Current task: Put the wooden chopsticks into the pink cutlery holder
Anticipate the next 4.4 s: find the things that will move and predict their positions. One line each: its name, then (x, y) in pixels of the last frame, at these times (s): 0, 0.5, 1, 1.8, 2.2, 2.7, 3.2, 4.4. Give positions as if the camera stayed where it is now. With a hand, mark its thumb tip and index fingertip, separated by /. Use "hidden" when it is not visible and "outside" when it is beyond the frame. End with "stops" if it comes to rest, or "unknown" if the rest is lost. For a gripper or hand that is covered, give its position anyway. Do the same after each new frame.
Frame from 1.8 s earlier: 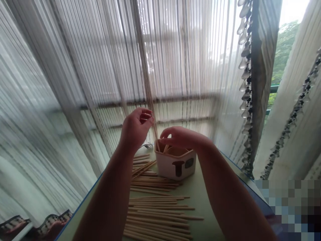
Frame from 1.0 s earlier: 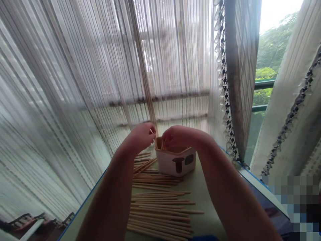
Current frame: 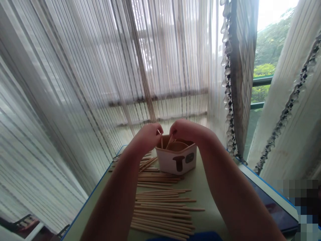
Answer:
wooden chopstick: (162, 142) (166, 142) (167, 141) (171, 137) hidden hidden hidden hidden
left hand: (162, 136)/(163, 135) (167, 136)/(168, 134) (168, 134)/(169, 131) (170, 138)/(172, 139) (170, 141)/(173, 143) (172, 140)/(173, 144) (177, 142)/(175, 144) (170, 196)/(171, 193)
right hand: (174, 137)/(170, 138) (174, 135)/(173, 135) (178, 134)/(174, 135) (181, 134)/(176, 131) (181, 134)/(176, 131) (182, 135)/(176, 131) (182, 134)/(177, 131) (190, 192)/(188, 187)

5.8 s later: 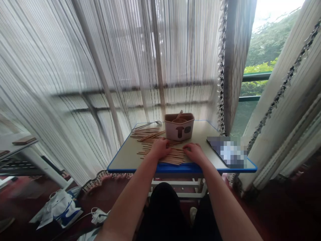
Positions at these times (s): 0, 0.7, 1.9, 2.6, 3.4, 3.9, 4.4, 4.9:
wooden chopstick: hidden hidden hidden hidden hidden hidden (163, 114) (164, 125)
left hand: (170, 148)/(169, 145) (170, 148)/(170, 144) (170, 148)/(170, 146) (170, 147)/(171, 147) (170, 147)/(172, 146) (170, 137)/(172, 136) (160, 102)/(157, 98) (158, 113)/(156, 110)

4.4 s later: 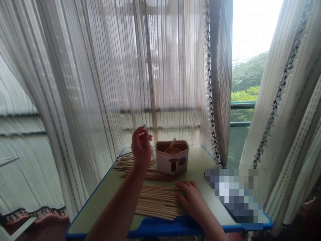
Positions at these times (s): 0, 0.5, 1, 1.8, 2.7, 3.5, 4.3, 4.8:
wooden chopstick: (151, 149) (154, 157) (152, 141) (164, 128) (168, 133) (170, 139) (156, 132) (158, 140)
left hand: (148, 134)/(145, 128) (147, 142)/(146, 137) (150, 145)/(152, 141) (160, 143)/(161, 141) (160, 148)/(162, 145) (163, 149)/(164, 146) (152, 145)/(148, 141) (158, 146)/(159, 144)
right hand: (179, 193)/(175, 186) (179, 189)/(175, 183) (152, 139)/(149, 139) (166, 121)/(167, 108) (178, 118)/(178, 111) (182, 124)/(180, 122) (161, 142)/(160, 144) (161, 150)/(161, 150)

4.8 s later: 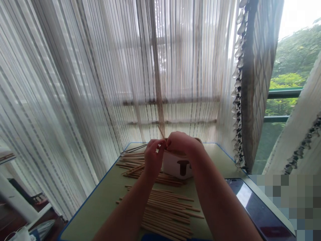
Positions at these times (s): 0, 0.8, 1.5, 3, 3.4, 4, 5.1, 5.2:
wooden chopstick: (164, 137) (164, 140) (180, 140) hidden hidden hidden hidden hidden
wooden chopstick: hidden hidden hidden hidden hidden (181, 184) (199, 179) (198, 178)
left hand: (164, 143)/(165, 142) (164, 144)/(165, 144) (176, 151)/(178, 145) (153, 144)/(152, 142) (147, 148)/(148, 154) (172, 181)/(168, 182) (172, 174)/(172, 176) (172, 174)/(172, 174)
right hand: (168, 148)/(168, 148) (166, 133)/(161, 132) (185, 130)/(184, 130) (189, 190)/(184, 189) (189, 197)/(186, 195) (194, 190)/(191, 189) (234, 187)/(233, 184) (234, 187)/(233, 184)

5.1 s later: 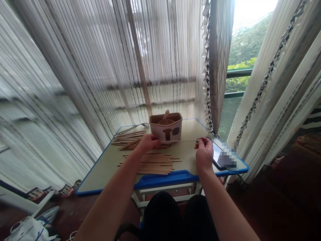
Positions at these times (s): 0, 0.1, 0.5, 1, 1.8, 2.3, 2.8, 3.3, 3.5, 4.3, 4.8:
wooden chopstick: (179, 141) (178, 140) (178, 138) (172, 134) (149, 116) (153, 102) (160, 104) (164, 111) stops
left hand: (160, 142)/(160, 144) (160, 141)/(160, 142) (161, 138)/(161, 139) (154, 130)/(156, 131) (147, 112)/(150, 112) (155, 96)/(156, 96) (161, 102)/(162, 102) (165, 110)/(165, 112) (165, 113)/(165, 115) (162, 115)/(164, 115) (164, 115)/(163, 117)
right hand: (201, 140)/(201, 139) (201, 140)/(201, 139) (199, 140)/(201, 139) (192, 141)/(192, 140) (172, 135)/(170, 134) (169, 80)/(167, 80) (168, 90)/(167, 87) (168, 99)/(167, 100) (169, 102)/(167, 103) (167, 108)/(164, 107) (168, 107)/(164, 109)

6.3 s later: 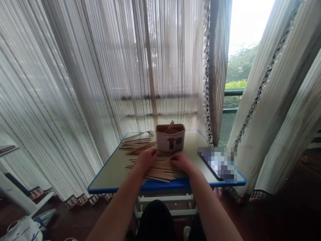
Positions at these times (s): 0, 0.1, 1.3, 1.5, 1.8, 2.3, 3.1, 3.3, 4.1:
wooden chopstick: hidden hidden (169, 148) (165, 147) (163, 152) (155, 147) (162, 125) (165, 122) (168, 125)
left hand: (155, 154)/(156, 154) (156, 156)/(158, 155) (156, 149)/(156, 148) (151, 144)/(153, 143) (152, 144)/(152, 143) (147, 141)/(147, 142) (161, 120)/(161, 118) (165, 124)/(165, 123) (166, 128)/(166, 128)
right hand: (173, 161)/(171, 160) (173, 161)/(170, 161) (186, 145)/(186, 146) (177, 150)/(177, 151) (172, 154)/(172, 157) (176, 151)/(174, 153) (176, 148)/(174, 148) (177, 137)/(176, 136) (170, 121)/(168, 122)

